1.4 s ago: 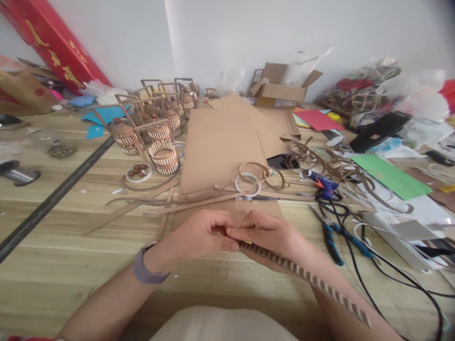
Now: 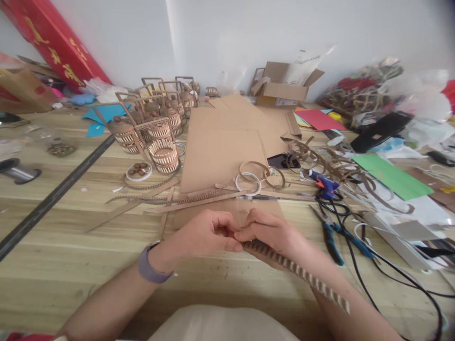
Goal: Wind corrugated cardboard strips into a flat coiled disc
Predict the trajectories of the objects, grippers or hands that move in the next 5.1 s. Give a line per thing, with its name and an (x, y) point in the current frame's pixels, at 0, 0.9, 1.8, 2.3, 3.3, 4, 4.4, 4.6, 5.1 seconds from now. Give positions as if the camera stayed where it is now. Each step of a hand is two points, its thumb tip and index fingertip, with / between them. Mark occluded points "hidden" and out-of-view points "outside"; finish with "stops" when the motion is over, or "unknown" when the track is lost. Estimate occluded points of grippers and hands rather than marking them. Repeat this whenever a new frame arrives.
corrugated cardboard strip: (288, 264) (284, 260) (270, 258) (274, 255) (264, 247) (257, 264) (265, 247) (263, 250) (243, 271)
left hand: (244, 250)/(237, 242) (246, 252)/(236, 242) (237, 256)/(227, 250) (247, 260)/(241, 249) (241, 250)/(237, 252) (237, 271)/(230, 266) (252, 253)/(243, 249) (245, 241)/(241, 248) (229, 232)/(231, 245)
right hand: (239, 237)/(235, 242) (240, 244)/(233, 240) (236, 254)/(224, 250) (239, 245)/(247, 251) (243, 258)/(236, 244) (237, 270)/(233, 267) (242, 253)/(241, 247) (243, 254)/(240, 248) (244, 264)/(236, 273)

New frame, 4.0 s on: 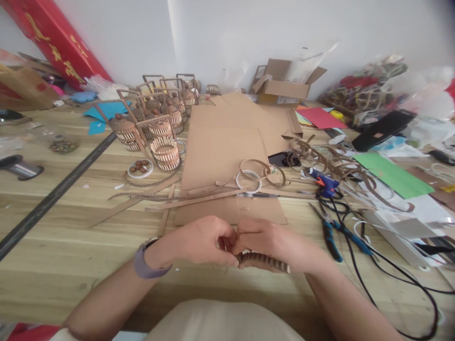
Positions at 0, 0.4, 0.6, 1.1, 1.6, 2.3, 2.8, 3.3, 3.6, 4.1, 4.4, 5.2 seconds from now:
corrugated cardboard strip: (257, 259) (266, 242) (263, 245) (244, 265) (264, 260) (254, 305) (265, 280) (253, 273) (256, 280) (249, 283) (250, 273) (235, 272)
left hand: (237, 266)/(230, 261) (253, 248)/(244, 245) (245, 236)/(242, 243) (230, 227)/(231, 241) (240, 258)/(236, 269) (234, 322)/(218, 301) (248, 276)/(241, 272) (241, 251)/(238, 261) (240, 265)/(237, 277) (240, 287)/(221, 285) (250, 281)/(238, 278) (243, 281)/(237, 287)
right hand: (237, 264)/(233, 262) (243, 248)/(241, 243) (244, 249)/(241, 243) (244, 258)/(236, 267) (242, 266)/(244, 265) (240, 325)/(229, 313) (243, 273)/(242, 267) (256, 269)/(247, 276) (247, 275)/(246, 278) (239, 290)/(225, 279) (241, 270)/(234, 271) (243, 272)/(237, 278)

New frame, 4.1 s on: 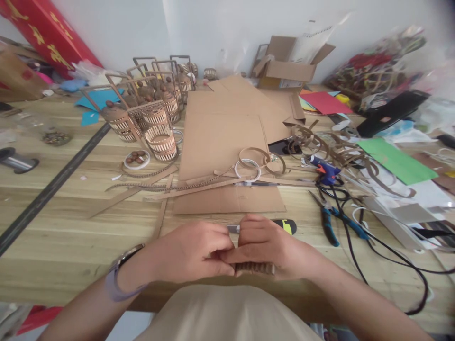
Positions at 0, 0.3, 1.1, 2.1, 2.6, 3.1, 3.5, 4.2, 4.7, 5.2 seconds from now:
corrugated cardboard strip: (245, 267) (247, 258) (232, 257) (242, 247) (236, 257) (240, 251) (240, 248) (233, 244) (234, 248) (234, 240)
left hand: (237, 271)/(218, 269) (246, 265)/(236, 262) (240, 265)/(235, 271) (245, 250)/(238, 258) (239, 262)/(230, 263) (247, 260)/(242, 250) (240, 249)/(235, 239) (235, 244)/(238, 252) (236, 257)/(235, 261) (241, 245)/(238, 248)
right hand: (235, 274)/(222, 264) (238, 255)/(231, 256) (240, 257)/(234, 263) (237, 247)/(235, 243) (238, 251)/(219, 249) (235, 257)/(237, 251) (231, 261)/(236, 249) (227, 254)/(225, 239) (231, 255)/(224, 257) (257, 179)/(251, 179)

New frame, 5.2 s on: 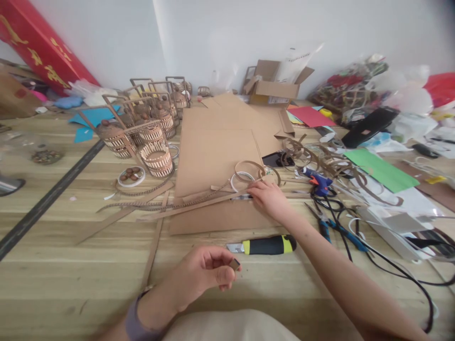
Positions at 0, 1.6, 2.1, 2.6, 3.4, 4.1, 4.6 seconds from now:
corrugated cardboard strip: (235, 264) (233, 275) (235, 280) (230, 262) (223, 250) (231, 265) (225, 246)
white double-sided tape roll: (243, 183) (227, 246) (228, 247) (214, 229) (203, 221) (216, 229) (208, 213)
small piece of white tape: hidden hidden hidden hidden hidden (278, 210) (245, 236)
left hand: (242, 272)/(239, 273) (238, 289)/(248, 280) (245, 299)/(252, 285) (234, 269)/(238, 264) (219, 250)/(223, 248) (231, 265)/(234, 260) (225, 249)/(230, 238)

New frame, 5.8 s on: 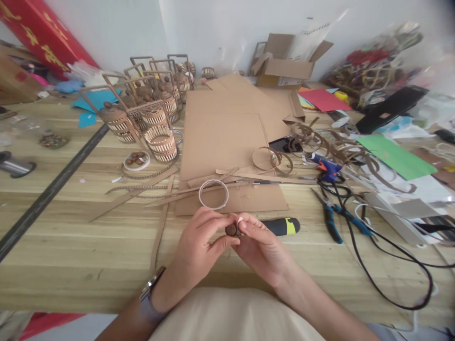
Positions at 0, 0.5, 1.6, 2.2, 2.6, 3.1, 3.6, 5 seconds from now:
corrugated cardboard strip: (232, 229) (232, 230) (235, 244) (235, 244) (234, 252) (233, 255) (232, 247) (230, 255)
small piece of white tape: (240, 221) (235, 222) (237, 234) (233, 232) (232, 244) (234, 249) (234, 243) (235, 252)
left hand: (242, 238)/(239, 223) (240, 234)/(236, 228) (241, 241)/(240, 240) (236, 237)/(211, 237) (238, 244)/(206, 239) (233, 248)/(208, 243) (225, 242)/(210, 247) (233, 252)/(199, 242)
right hand: (241, 223)/(238, 221) (239, 225)/(236, 220) (238, 235)/(237, 233) (236, 238)/(237, 209) (234, 248)/(226, 240) (232, 257)/(219, 241) (235, 251)/(234, 245) (230, 243)/(233, 249)

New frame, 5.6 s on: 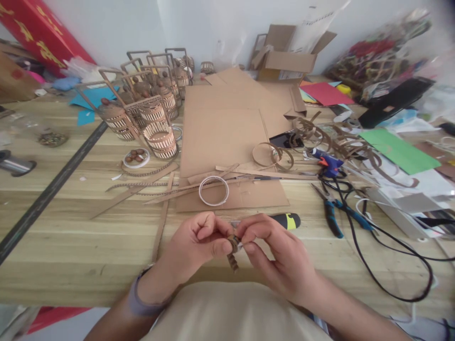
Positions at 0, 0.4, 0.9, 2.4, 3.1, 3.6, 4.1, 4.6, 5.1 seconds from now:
corrugated cardboard strip: (234, 246) (234, 246) (231, 247) (226, 227) (225, 223) (227, 225) stops
small piece of white tape: (240, 244) (240, 245) hidden (229, 221) (227, 217) (228, 217) stops
left hand: (238, 244)/(199, 240) (239, 242)/(199, 242) (232, 245)/(196, 247) (231, 220)/(226, 214) (231, 217)/(225, 212) (231, 219)/(226, 215) (233, 221)/(228, 218) (231, 219)/(226, 215) (232, 223)/(227, 217)
right hand: (246, 240)/(243, 246) (246, 238)/(245, 248) (239, 234)/(235, 246) (239, 222)/(232, 224) (235, 219)/(230, 226) (236, 219)/(232, 229) (238, 221)/(234, 231) (241, 222)/(235, 227) (241, 223)/(238, 233)

